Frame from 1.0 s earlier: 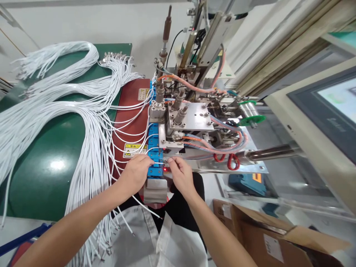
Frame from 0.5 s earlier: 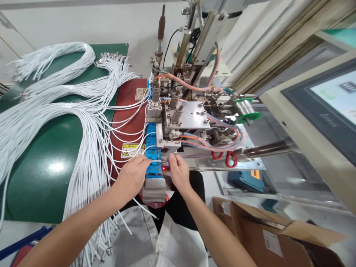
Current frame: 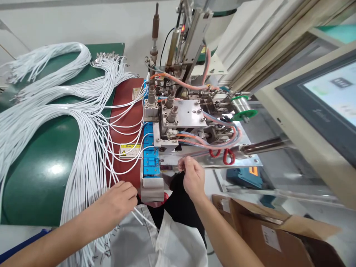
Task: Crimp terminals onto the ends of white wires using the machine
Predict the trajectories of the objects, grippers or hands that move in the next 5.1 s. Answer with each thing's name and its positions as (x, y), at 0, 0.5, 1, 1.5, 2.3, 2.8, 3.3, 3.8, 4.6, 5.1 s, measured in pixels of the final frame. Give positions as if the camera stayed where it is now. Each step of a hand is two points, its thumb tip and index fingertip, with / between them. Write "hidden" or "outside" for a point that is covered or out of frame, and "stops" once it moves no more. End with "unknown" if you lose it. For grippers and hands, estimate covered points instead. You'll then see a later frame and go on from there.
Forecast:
white cable: (135, 208) (166, 179) (164, 173) (162, 172) (162, 169) (161, 171) (159, 170) (159, 168) (159, 167) (154, 163)
left hand: (135, 202)/(133, 210) (162, 181)/(169, 171) (163, 175)/(170, 168) (163, 175)/(168, 178) (162, 172)/(163, 175) (159, 173)/(160, 176) (156, 172)/(157, 174) (157, 172)/(159, 173) (158, 170)/(160, 165) (145, 163)/(152, 164)
right hand: (188, 158)/(181, 168) (176, 175)/(173, 173) (170, 177)/(162, 174) (168, 173)/(164, 172) (167, 171)/(166, 175) (165, 169)/(167, 175) (163, 170)/(161, 176) (162, 168)/(163, 172) (165, 167)/(165, 172) (164, 162)/(163, 166)

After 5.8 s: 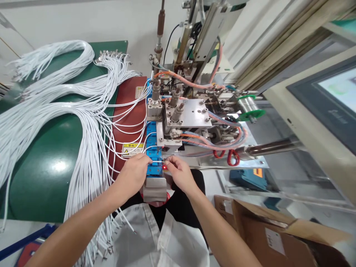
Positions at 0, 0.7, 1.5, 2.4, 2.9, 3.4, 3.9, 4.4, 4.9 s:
white cable: (155, 162) (156, 161) (151, 147) stops
white cable: hidden hidden (164, 191) (166, 171) (165, 171) (161, 169) stops
left hand: (146, 163)/(153, 165) (147, 165)/(152, 164) (157, 192)/(162, 196) (165, 173)/(169, 172) (163, 173)/(166, 176) (158, 169)/(160, 171) (157, 172)/(163, 172) (158, 169)/(159, 171) (158, 169)/(160, 171)
right hand: (166, 160)/(167, 167) (165, 156)/(169, 167) (188, 166)/(177, 173) (174, 172)/(174, 172) (170, 169)/(167, 173) (167, 171)/(164, 172) (167, 171)/(165, 174) (166, 168)/(166, 176) (167, 166)/(166, 170)

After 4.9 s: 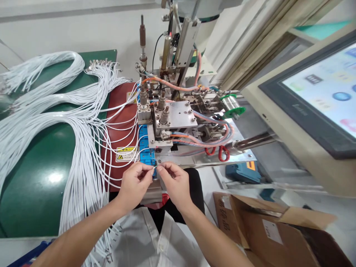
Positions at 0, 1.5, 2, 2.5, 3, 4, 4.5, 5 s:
white cable: (154, 168) (148, 164) (148, 161) (143, 150) stops
white cable: hidden hidden hidden hidden (112, 199) (163, 176) (162, 172) (159, 174)
left hand: (152, 171)/(153, 172) (140, 167)/(145, 168) (140, 167)/(145, 161) unknown
right hand: (159, 167)/(159, 171) (158, 157)/(160, 167) (167, 154)/(163, 161) (177, 162)/(171, 172) (180, 165)/(176, 176) (170, 176)/(168, 177) (167, 173)/(166, 172) (164, 172)/(163, 179)

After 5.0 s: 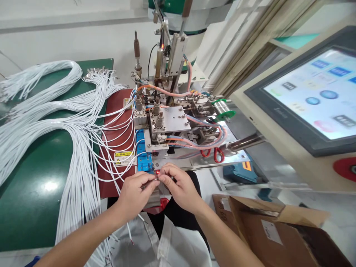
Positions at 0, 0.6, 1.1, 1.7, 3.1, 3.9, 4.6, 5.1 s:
white cable: (156, 177) (154, 173) (153, 171) (152, 170) (152, 175) (151, 172) (147, 169) (145, 168)
left hand: (157, 181)/(160, 181) (152, 176)/(155, 177) (153, 174)/(153, 177) (154, 174)/(155, 176) (153, 177)/(152, 180) (150, 175)/(152, 168) (142, 171)/(149, 171) (139, 169)/(143, 171)
right hand: (160, 175)/(160, 182) (159, 172)/(159, 177) (157, 171)/(157, 175) (157, 170)/(156, 173) (156, 174)/(157, 182) (158, 170)/(157, 174) (157, 166)/(156, 171) (156, 166)/(156, 171)

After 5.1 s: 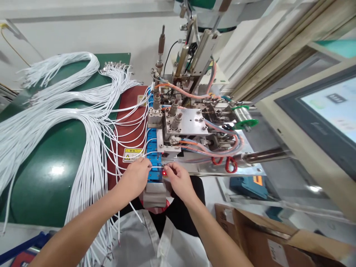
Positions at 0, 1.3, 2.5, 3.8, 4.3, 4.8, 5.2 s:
white cable: (155, 167) (151, 152) stops
right hand: (165, 166)/(165, 172) (187, 161)/(181, 171) (168, 173)/(167, 175) (168, 174)/(169, 178) (168, 172)/(167, 176) stops

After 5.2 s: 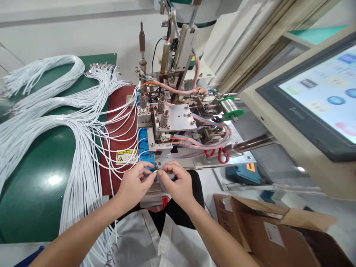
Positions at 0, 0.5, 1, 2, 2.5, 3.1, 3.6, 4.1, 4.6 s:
white cable: (155, 171) (150, 167) (149, 166) (149, 166) (151, 167) (150, 166) (144, 152) stops
white cable: hidden hidden hidden hidden hidden hidden (116, 226) (158, 179) (162, 174)
left hand: (154, 173)/(153, 169) (143, 167)/(148, 168) (143, 167)/(147, 169) (141, 169)/(144, 169) (138, 171)/(155, 165) (138, 171)/(147, 167) (114, 214)/(130, 222) (155, 182)/(160, 183) (161, 173)/(161, 177)
right hand: (161, 170)/(162, 175) (159, 166)/(159, 170) (159, 161)/(160, 169) (159, 160)/(163, 171) (161, 160)/(164, 171) (161, 159)/(165, 170) (182, 161)/(179, 173) (176, 179)/(167, 179) (166, 177)/(161, 180)

